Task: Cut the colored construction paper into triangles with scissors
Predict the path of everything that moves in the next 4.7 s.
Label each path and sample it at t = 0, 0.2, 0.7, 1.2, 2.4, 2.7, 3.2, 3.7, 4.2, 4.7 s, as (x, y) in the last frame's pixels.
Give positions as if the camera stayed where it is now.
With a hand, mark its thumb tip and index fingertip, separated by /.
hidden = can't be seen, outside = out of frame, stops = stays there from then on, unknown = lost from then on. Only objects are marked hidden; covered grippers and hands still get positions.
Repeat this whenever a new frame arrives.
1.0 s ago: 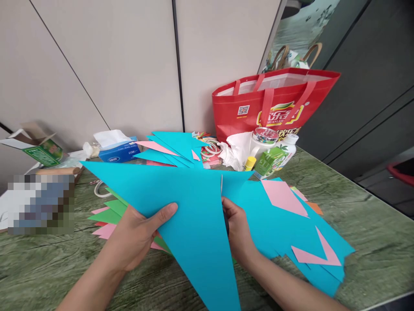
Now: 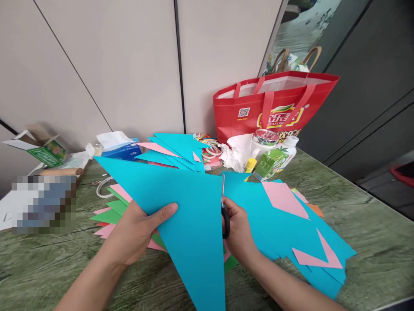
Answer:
folded blue paper triangle: (184, 208) (173, 199) (147, 164) (173, 144) (165, 147) (165, 147) (165, 147) (165, 147) hidden hidden
blue paper offcut strip: (237, 187) (230, 179) (210, 184) (208, 181) (238, 206) hidden hidden hidden hidden hidden
black-handled scissors: (224, 206) (222, 206) (207, 208) (205, 209) (222, 208) (229, 208) (226, 199) (218, 203) (199, 230) (195, 231)
folded pink paper sheet: (123, 194) (123, 194) (123, 194) (123, 194) (198, 226) (195, 236) (173, 211) (163, 182) (115, 140) (126, 148)
left hand: (176, 201)/(166, 176) (165, 192)/(163, 173) (145, 169)/(141, 166) (167, 150)/(165, 147) (150, 224)/(181, 207) (145, 225)/(158, 225) (148, 203)/(156, 184) (164, 200)/(163, 181) (147, 173)/(147, 172) (161, 185)/(162, 179)
right hand: (210, 208)/(210, 208) (208, 207)/(209, 208) (215, 219)/(202, 206) (216, 220)/(202, 208) unknown

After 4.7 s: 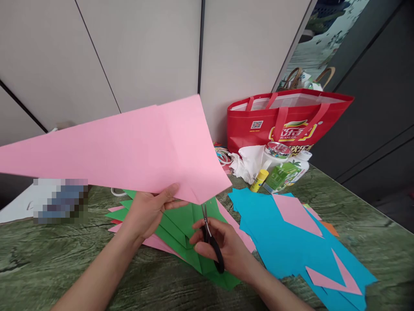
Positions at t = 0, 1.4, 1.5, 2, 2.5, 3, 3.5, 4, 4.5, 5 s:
folded pink paper sheet: (152, 149) (155, 148) (157, 152) (162, 158) (161, 158) (162, 158) (161, 160) (160, 160) (160, 159) (163, 164)
left hand: (180, 186)/(180, 181) (179, 187)/(176, 173) (184, 190)/(180, 175) (187, 194)/(185, 184) (187, 193)/(184, 180) (186, 193)/(184, 178) (187, 192)/(184, 178) (187, 192)/(183, 177) (187, 192)/(183, 177) (191, 196)/(187, 181)
right hand: (195, 248)/(195, 232) (191, 261)/(191, 237) (193, 259)/(192, 236) (198, 256)/(193, 235) (198, 256)/(193, 236) (198, 257)/(193, 237) (197, 255)/(193, 238) (193, 252)/(195, 243) (194, 249)/(195, 245) (193, 258)/(198, 235)

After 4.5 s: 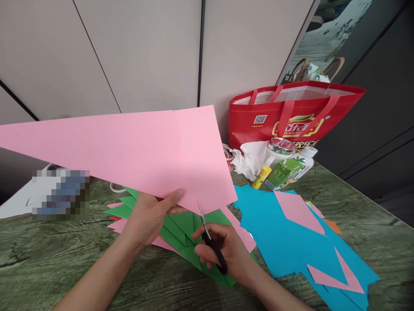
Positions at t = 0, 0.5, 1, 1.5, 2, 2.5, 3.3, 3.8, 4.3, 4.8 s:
folded pink paper sheet: (158, 155) (162, 160) (164, 162) (164, 162) (164, 163) (168, 164) (170, 165) (171, 166) (181, 176) (173, 174)
left hand: (186, 189)/(182, 173) (190, 194)/(187, 178) (191, 195)/(189, 181) (191, 197)/(190, 184) (193, 196)/(190, 187) (193, 196)/(192, 187) (195, 200)/(198, 193) (196, 199)/(197, 194) (186, 192)/(184, 179) (189, 192)/(188, 184)
right hand: (193, 247)/(194, 243) (192, 256)/(197, 232) (194, 251)/(199, 236) (193, 248)/(200, 239) (193, 252)/(199, 231) (200, 248)/(195, 233) (196, 248)/(203, 243) (196, 243)/(200, 236) (196, 244)/(200, 236) (197, 245)/(198, 232)

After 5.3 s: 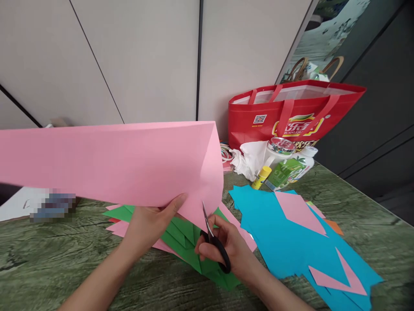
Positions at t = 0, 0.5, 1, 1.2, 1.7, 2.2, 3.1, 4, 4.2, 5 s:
black-handled scissors: (212, 236) (215, 235) (217, 237) (217, 237) (218, 237) (218, 237) (221, 237) (221, 232) stops
folded pink paper sheet: (155, 166) (180, 183) (182, 183) (181, 183) (180, 180) (179, 180) (186, 186) (196, 183) (181, 178) (184, 181)
left hand: (186, 194)/(186, 196) (189, 197)/(186, 186) (192, 198)/(188, 186) (193, 199)/(192, 192) (192, 200)/(192, 195) (192, 200)/(191, 196) (199, 205)/(200, 203) (191, 197)/(188, 181) (184, 193)/(181, 178) (191, 198)/(187, 189)
right hand: (198, 251)/(212, 236) (199, 244)/(200, 228) (197, 256)/(200, 232) (196, 253)/(199, 231) (196, 250)/(201, 231) (194, 251)/(205, 236) (197, 249)/(205, 229) (201, 241)/(208, 235) (200, 245)/(207, 235) (199, 244)/(205, 223)

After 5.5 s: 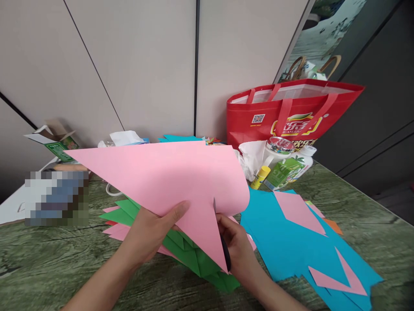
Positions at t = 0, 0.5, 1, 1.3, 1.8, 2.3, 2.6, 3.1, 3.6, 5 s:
black-handled scissors: (221, 236) (222, 235) (222, 233) (222, 232) (224, 230) (224, 230) (224, 230) (224, 229) (222, 221) (216, 243)
folded pink paper sheet: (181, 182) (181, 182) (181, 183) (180, 183) (188, 189) (188, 189) (189, 189) (188, 189) (191, 188) (171, 214)
left hand: (189, 200)/(187, 192) (190, 200)/(187, 194) (190, 201)/(187, 195) (190, 201)/(187, 195) (195, 207)/(192, 199) (194, 206)/(193, 198) (193, 208)/(192, 199) (194, 206)/(193, 200) (184, 196)/(181, 181) (175, 222)/(169, 205)
right hand: (197, 248)/(203, 229) (197, 248)/(203, 230) (197, 247)/(202, 231) (196, 246)/(202, 231) (201, 240)/(209, 221) (200, 240)/(207, 223) (200, 242)/(207, 224) (201, 237)/(208, 225) (201, 238)/(207, 227) (195, 253)/(196, 233)

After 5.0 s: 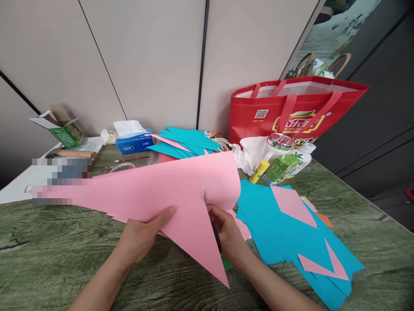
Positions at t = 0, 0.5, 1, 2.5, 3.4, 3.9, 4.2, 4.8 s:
black-handled scissors: (213, 225) (212, 223) (212, 222) (216, 222) (216, 219) (217, 217) stops
folded pink paper sheet: (171, 199) (171, 198) (171, 199) (180, 204) (182, 204) (184, 209) stops
left hand: (176, 206)/(170, 191) (175, 206)/(168, 190) (175, 207)/(167, 188) (179, 212)/(178, 202) (172, 203)/(168, 187) (176, 209)/(171, 193) (178, 210)/(174, 203) (177, 209)/(173, 201)
right hand: (193, 233)/(195, 217) (192, 236)/(196, 218) (191, 238)/(197, 220) (195, 230)/(200, 217) (198, 225)/(201, 215) (198, 222)/(201, 210) stops

